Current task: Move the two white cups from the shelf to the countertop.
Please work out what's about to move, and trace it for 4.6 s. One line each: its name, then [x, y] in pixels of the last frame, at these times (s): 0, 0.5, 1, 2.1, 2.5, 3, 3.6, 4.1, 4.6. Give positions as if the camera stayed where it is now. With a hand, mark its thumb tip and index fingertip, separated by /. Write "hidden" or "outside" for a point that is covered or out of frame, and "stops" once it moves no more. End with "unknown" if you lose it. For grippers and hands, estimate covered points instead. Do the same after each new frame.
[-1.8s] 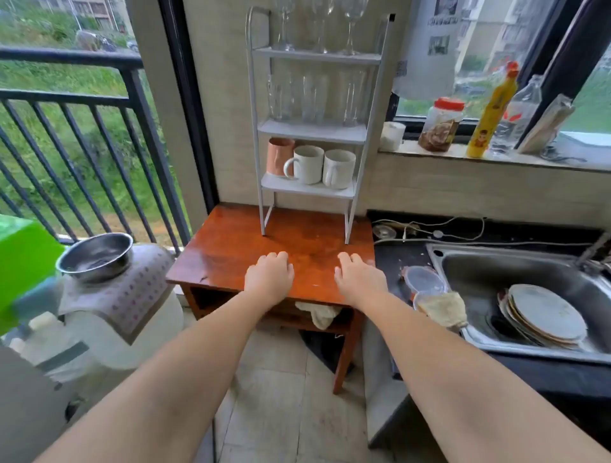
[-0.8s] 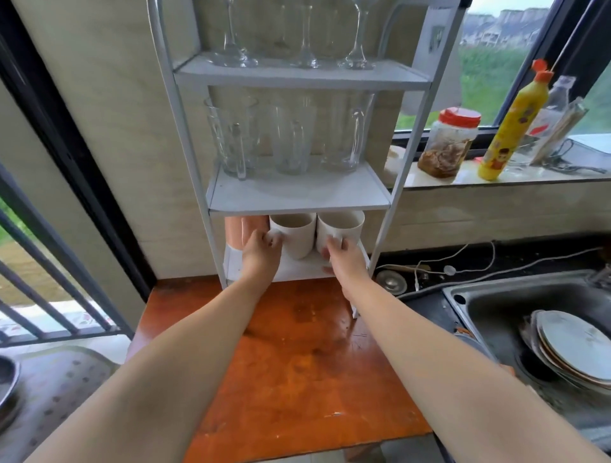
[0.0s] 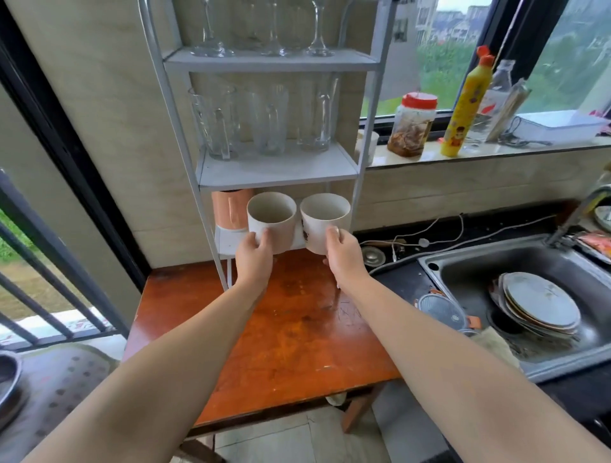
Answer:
plain white mug: [272, 221] [413, 290] outside hidden hidden hidden hidden hidden hidden
white mug with purple print: [326, 221] [494, 304] outside hidden hidden hidden hidden hidden hidden
left hand: [266, 227]/[271, 239] [402, 299]/[403, 317] outside unknown
right hand: [332, 226]/[324, 242] [514, 320]/[514, 354] outside unknown

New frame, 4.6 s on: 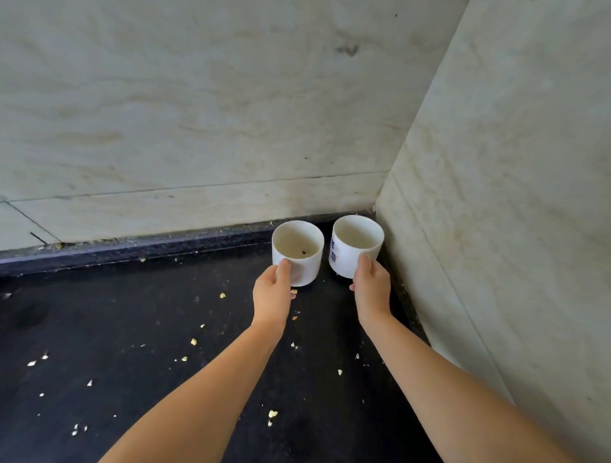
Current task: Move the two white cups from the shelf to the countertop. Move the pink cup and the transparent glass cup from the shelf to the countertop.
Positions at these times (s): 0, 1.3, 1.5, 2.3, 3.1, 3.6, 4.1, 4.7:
left hand: [284, 260]/[293, 274] [253, 287]/[253, 262] [180, 317]/[180, 282] unknown
right hand: [364, 256]/[357, 272] [332, 294]/[338, 263] [282, 320]/[286, 282] unknown

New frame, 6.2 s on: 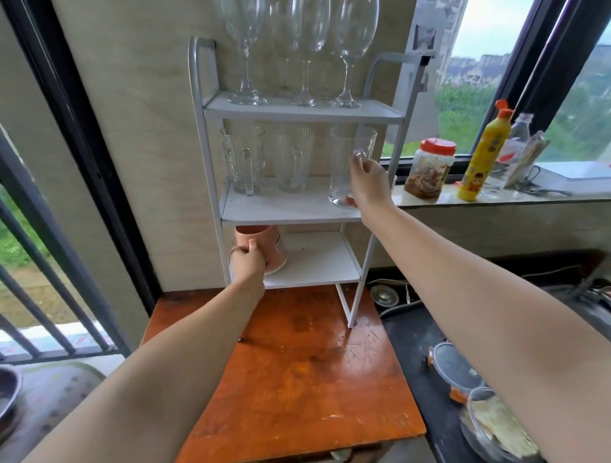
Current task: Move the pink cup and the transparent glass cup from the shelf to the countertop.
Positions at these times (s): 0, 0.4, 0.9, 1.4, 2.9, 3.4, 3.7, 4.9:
pink mug: [261, 247] [284, 274] [454, 387] outside hidden hidden hidden hidden
smooth clear glass mug: [349, 166] [376, 194] outside outside hidden hidden hidden hidden
left hand: [251, 241]/[250, 245] [274, 275]/[272, 276] [434, 385]/[432, 386] outside unknown
right hand: [357, 149]/[351, 176] [392, 180]/[382, 206] outside outside unknown

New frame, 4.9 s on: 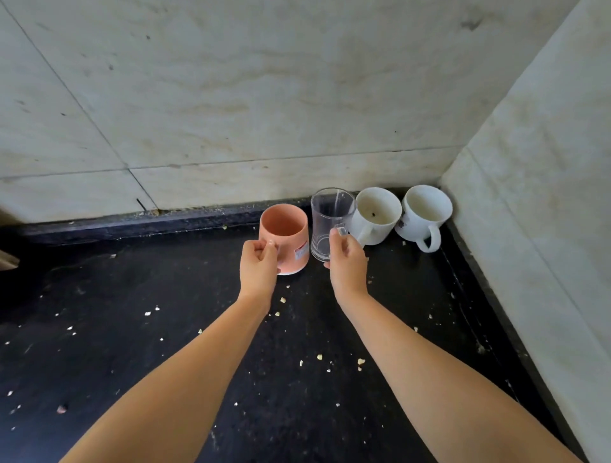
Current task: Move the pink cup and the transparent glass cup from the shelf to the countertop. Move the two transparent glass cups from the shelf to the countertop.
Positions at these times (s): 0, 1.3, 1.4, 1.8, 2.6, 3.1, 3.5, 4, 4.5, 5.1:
pink mug: [284, 238] [286, 225] stops
left hand: [270, 242]/[270, 246] [285, 248]/[283, 215] [281, 260]/[281, 227] [172, 442]/[153, 390] unknown
right hand: [335, 228]/[330, 252] [360, 241]/[362, 219] [359, 258]/[357, 234] [303, 394]/[289, 352] unknown

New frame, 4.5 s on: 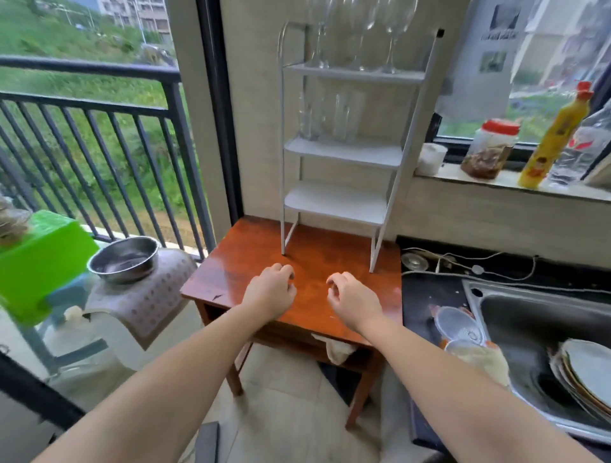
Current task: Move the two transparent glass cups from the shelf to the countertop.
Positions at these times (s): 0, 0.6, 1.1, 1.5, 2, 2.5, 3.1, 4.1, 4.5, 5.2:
square-patterned glass mug: [311, 115] [311, 115] [312, 110] [312, 110] [306, 115] [306, 118] [348, 241] hidden hidden hidden
ribbed glass mug: [347, 116] [347, 116] [345, 111] [344, 111] [353, 119] [351, 123] [393, 260] hidden hidden hidden
left hand: [293, 281]/[294, 275] [315, 133]/[317, 128] [320, 115]/[321, 121] [317, 107]/[323, 117] [309, 115]/[316, 122] [307, 116]/[311, 125] [343, 243]/[357, 255] unknown
right hand: [331, 285]/[327, 279] [338, 136]/[337, 133] [338, 113]/[336, 121] [335, 111]/[335, 116] [360, 111]/[355, 126] [363, 114]/[355, 132] [411, 263]/[401, 282] unknown

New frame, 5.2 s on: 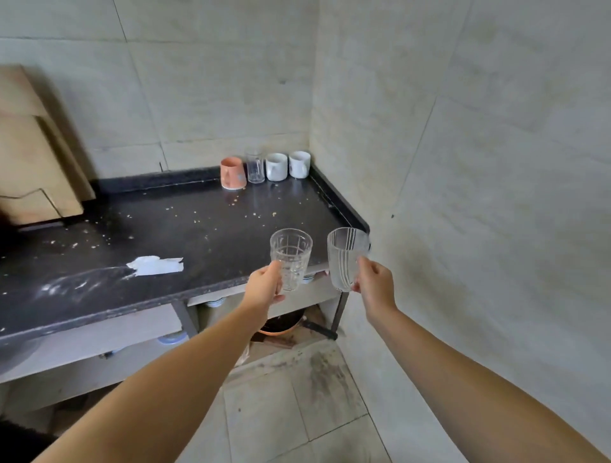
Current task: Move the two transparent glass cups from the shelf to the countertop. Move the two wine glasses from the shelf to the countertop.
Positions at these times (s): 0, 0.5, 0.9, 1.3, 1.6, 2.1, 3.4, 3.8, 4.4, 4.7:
square-patterned glass mug: [290, 258] [280, 173] [277, 156] [286, 155] [290, 154] [292, 156] [296, 161] hidden hidden hidden
ribbed glass mug: [347, 258] [315, 181] [304, 164] [308, 161] [309, 160] [310, 161] [315, 158] hidden hidden hidden
left hand: [279, 266]/[277, 280] [275, 199]/[275, 204] [274, 182]/[275, 185] [284, 180]/[283, 181] [288, 181]/[286, 181] [292, 181]/[295, 183] [199, 233]/[196, 237] [90, 417]/[85, 425] unknown
right hand: [360, 263]/[359, 278] [328, 195]/[327, 204] [315, 179]/[313, 185] [317, 177]/[314, 181] [318, 178]/[315, 182] [318, 176]/[315, 185] [234, 217]/[228, 216] [146, 339]/[136, 335] unknown

